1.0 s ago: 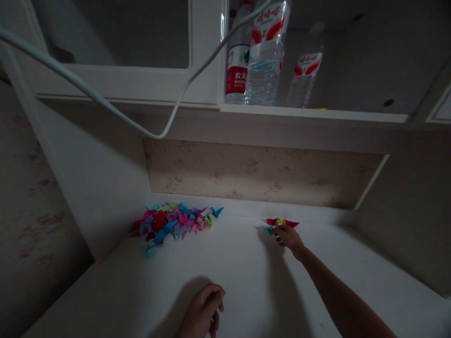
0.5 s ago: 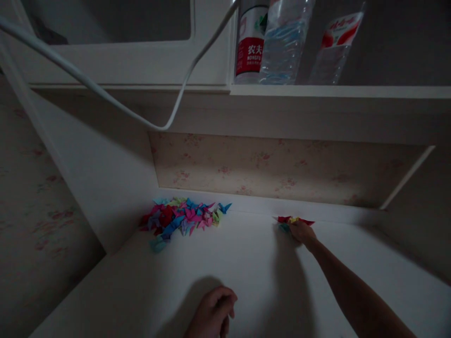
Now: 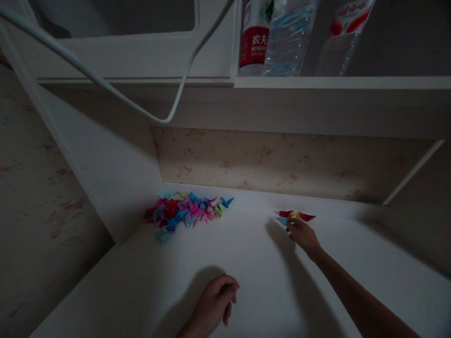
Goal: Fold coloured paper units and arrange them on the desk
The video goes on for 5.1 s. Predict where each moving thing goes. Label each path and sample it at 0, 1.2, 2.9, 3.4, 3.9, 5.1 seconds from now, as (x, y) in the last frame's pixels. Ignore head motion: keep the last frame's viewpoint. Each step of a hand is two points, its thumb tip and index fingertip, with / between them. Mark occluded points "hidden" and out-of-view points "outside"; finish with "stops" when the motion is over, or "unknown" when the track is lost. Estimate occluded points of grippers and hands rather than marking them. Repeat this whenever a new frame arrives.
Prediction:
left hand: (236, 285)/(239, 293) (173, 234)/(174, 233) (286, 226)/(289, 226) (281, 230)/(285, 226) (255, 256)/(257, 256) (220, 293)/(224, 292)
right hand: (287, 225)/(284, 225) (251, 324)/(245, 320) unknown

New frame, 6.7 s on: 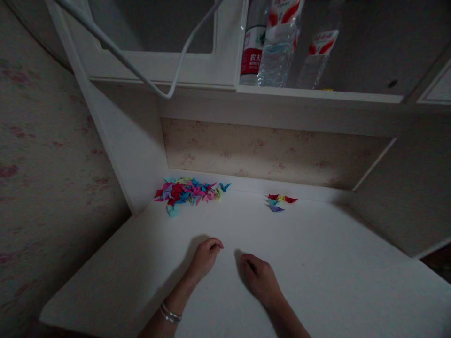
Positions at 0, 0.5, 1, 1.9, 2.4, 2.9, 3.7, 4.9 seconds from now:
bright blue paper crane: (224, 187) (224, 187) (224, 187) (224, 187) (224, 187) (224, 187) (227, 185) (235, 242)
left hand: (218, 247)/(223, 248) (217, 251)/(220, 254) (219, 248)/(221, 249) (220, 247)/(223, 250) (221, 247)/(225, 250) (222, 245)/(226, 250) (219, 244)/(225, 247) (231, 252)/(231, 256)
right hand: (245, 260)/(240, 264) (245, 260)/(239, 262) (245, 255)/(239, 258) (246, 256)/(240, 259) (248, 252)/(243, 254) (266, 214)/(263, 217) (221, 188)/(222, 185) (243, 239)/(239, 239)

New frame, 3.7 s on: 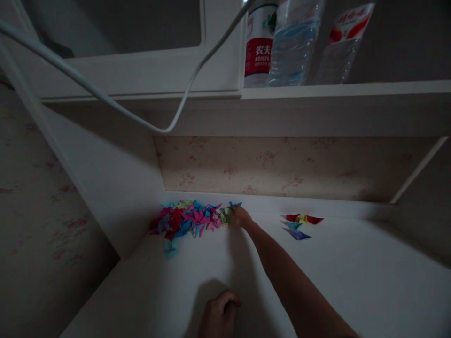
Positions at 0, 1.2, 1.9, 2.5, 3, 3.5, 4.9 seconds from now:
bright blue paper crane: (235, 207) (258, 310) (252, 304) (256, 308) (252, 316) (250, 313) (308, 251)
left hand: (233, 305)/(241, 309) (253, 329)/(253, 334) (244, 314)/(243, 315) (254, 330)/(250, 335) (250, 325)/outside (247, 321)/outside (248, 318)/(249, 323)
right hand: (227, 212)/(228, 208) (269, 310)/(262, 305) (262, 314)/(255, 302) (263, 312)/(258, 306) (258, 318)/(252, 309) (258, 320)/(251, 317) (317, 254)/(312, 252)

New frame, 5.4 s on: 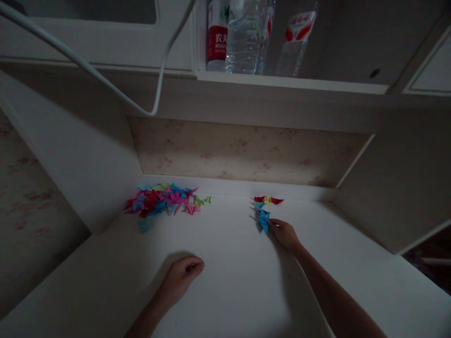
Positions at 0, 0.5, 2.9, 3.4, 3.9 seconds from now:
left hand: (204, 264)/(205, 271) (204, 264)/(205, 270) (202, 265)/(204, 268) (191, 209)/(189, 208) (196, 213)/(196, 218)

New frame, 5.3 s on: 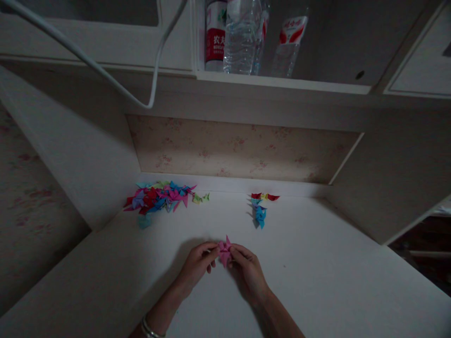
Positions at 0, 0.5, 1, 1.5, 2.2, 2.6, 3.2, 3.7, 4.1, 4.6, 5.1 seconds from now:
pink paper crane: (225, 253) (227, 251) (222, 257) (222, 256) (223, 254) (222, 258) (215, 244) (250, 242) (264, 236) stops
left hand: (222, 249)/(224, 248) (223, 250)/(225, 247) (222, 252)/(225, 249) (223, 251)/(225, 249) (222, 252)/(225, 251) (222, 250)/(224, 252) (213, 242)/(212, 243) (249, 238)/(247, 241) (263, 235)/(266, 234) (262, 231)/(265, 231) (262, 229)/(266, 229)
right hand: (232, 248)/(227, 247) (233, 246)/(227, 244) (226, 255)/(223, 244) (226, 254)/(220, 246) (225, 261)/(225, 239) (226, 257)/(225, 244) (222, 263)/(219, 261) (217, 282)/(209, 287) (218, 280)/(213, 285) (217, 280)/(210, 283) (216, 280)/(209, 281)

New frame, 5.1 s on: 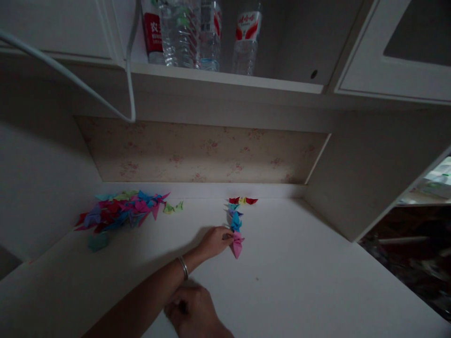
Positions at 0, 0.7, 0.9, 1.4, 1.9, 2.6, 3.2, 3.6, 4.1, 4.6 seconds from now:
left hand: (234, 239)/(238, 238) (172, 261)/(173, 258) (152, 273)/(155, 269) (150, 276)/(152, 276) (152, 276)/(156, 274) (151, 276)/(157, 274) (149, 282)/(152, 282) (147, 286)/(150, 285) (148, 282)/(148, 281) (149, 281)/(149, 281)
right hand: (175, 310)/(165, 313) (177, 309)/(164, 318) (175, 304)/(165, 312) stops

